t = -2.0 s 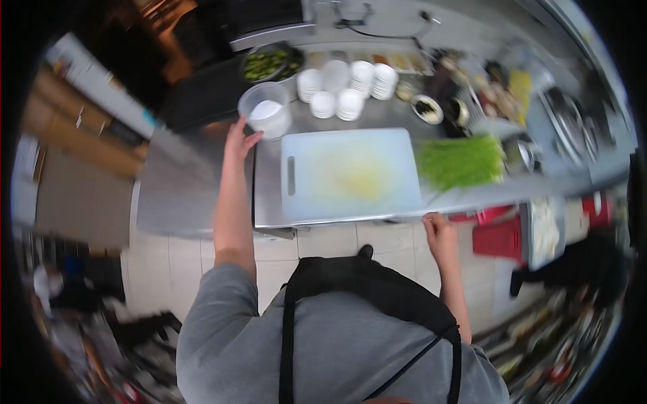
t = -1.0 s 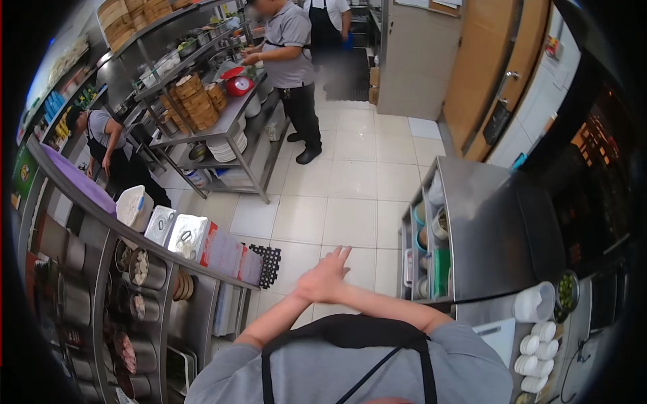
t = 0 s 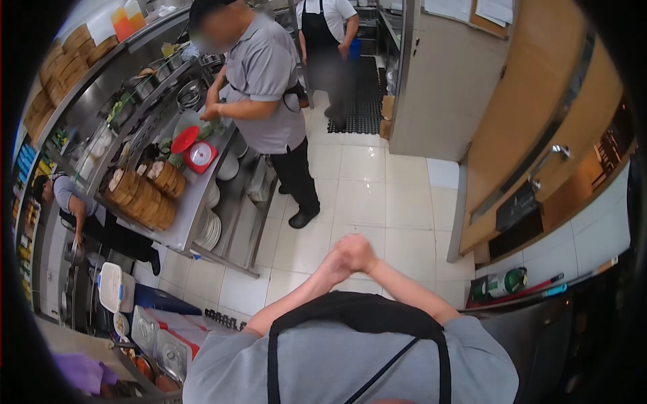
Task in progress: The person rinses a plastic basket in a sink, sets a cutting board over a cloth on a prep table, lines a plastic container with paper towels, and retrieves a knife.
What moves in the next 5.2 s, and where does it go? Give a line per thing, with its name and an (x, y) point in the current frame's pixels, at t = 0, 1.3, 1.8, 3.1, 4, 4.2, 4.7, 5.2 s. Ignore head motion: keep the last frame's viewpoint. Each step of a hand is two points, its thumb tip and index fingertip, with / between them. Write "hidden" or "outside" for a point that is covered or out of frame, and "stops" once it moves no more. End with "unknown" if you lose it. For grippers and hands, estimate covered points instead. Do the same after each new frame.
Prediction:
yellow-handled knife: hidden (257, 70) (257, 70) (257, 70) (245, 52) (244, 58) (251, 74) (251, 74)
left hand: (343, 246)/(359, 237) (336, 61)/(335, 60) (296, 55)/(296, 59) (255, 64)/(253, 65) (241, 43)/(240, 44) (240, 49)/(240, 50) (245, 59)/(243, 62) (220, 80)/(215, 81)
right hand: (339, 254)/(338, 250) (390, 108)/(393, 109) (365, 81)/(367, 82) (304, 75)/(305, 76) (305, 75)/(306, 75) (304, 75)/(305, 76) (301, 76)/(302, 77) (310, 76)/(312, 78)

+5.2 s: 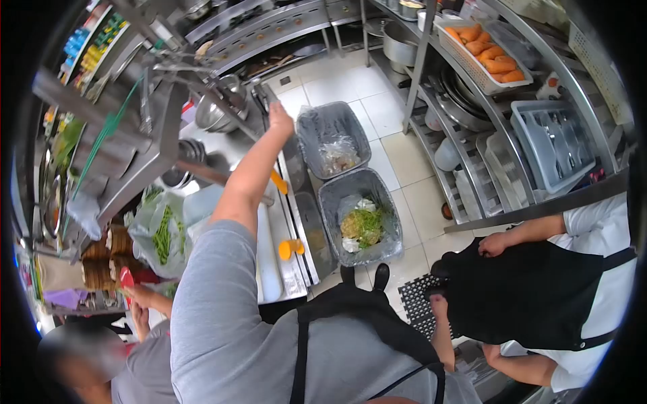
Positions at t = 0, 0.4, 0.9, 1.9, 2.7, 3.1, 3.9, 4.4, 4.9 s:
black-handled chef's knife: (263, 96) (263, 90) (257, 59) (345, 330) outside outside outside outside (198, 394)
left hand: (287, 126)/(284, 114) (269, 109)/(265, 102) (274, 76)/(269, 77) (341, 333)/(335, 332) outside outside outside outside outside
right hand: (431, 296)/(431, 298) (411, 330)/(413, 333) (431, 272)/(433, 272) (415, 265)/(417, 262) (346, 330)/(346, 324) outside outside (210, 400)/(215, 400) (153, 380)/(157, 380)

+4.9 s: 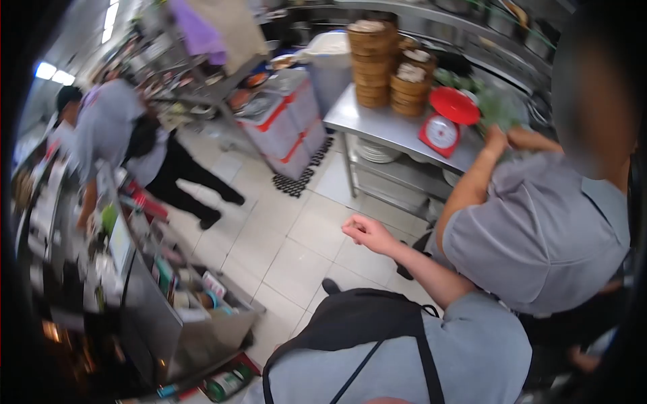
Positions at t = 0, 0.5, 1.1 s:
black-handled chef's knife: (292, 297) (266, 228) (238, 151)
left hand: (289, 343)/(289, 346) (262, 237)/(260, 242) (240, 154)/(241, 159)
right hand: (351, 225)/(353, 231) (307, 203)/(311, 197) (254, 113)/(256, 112)

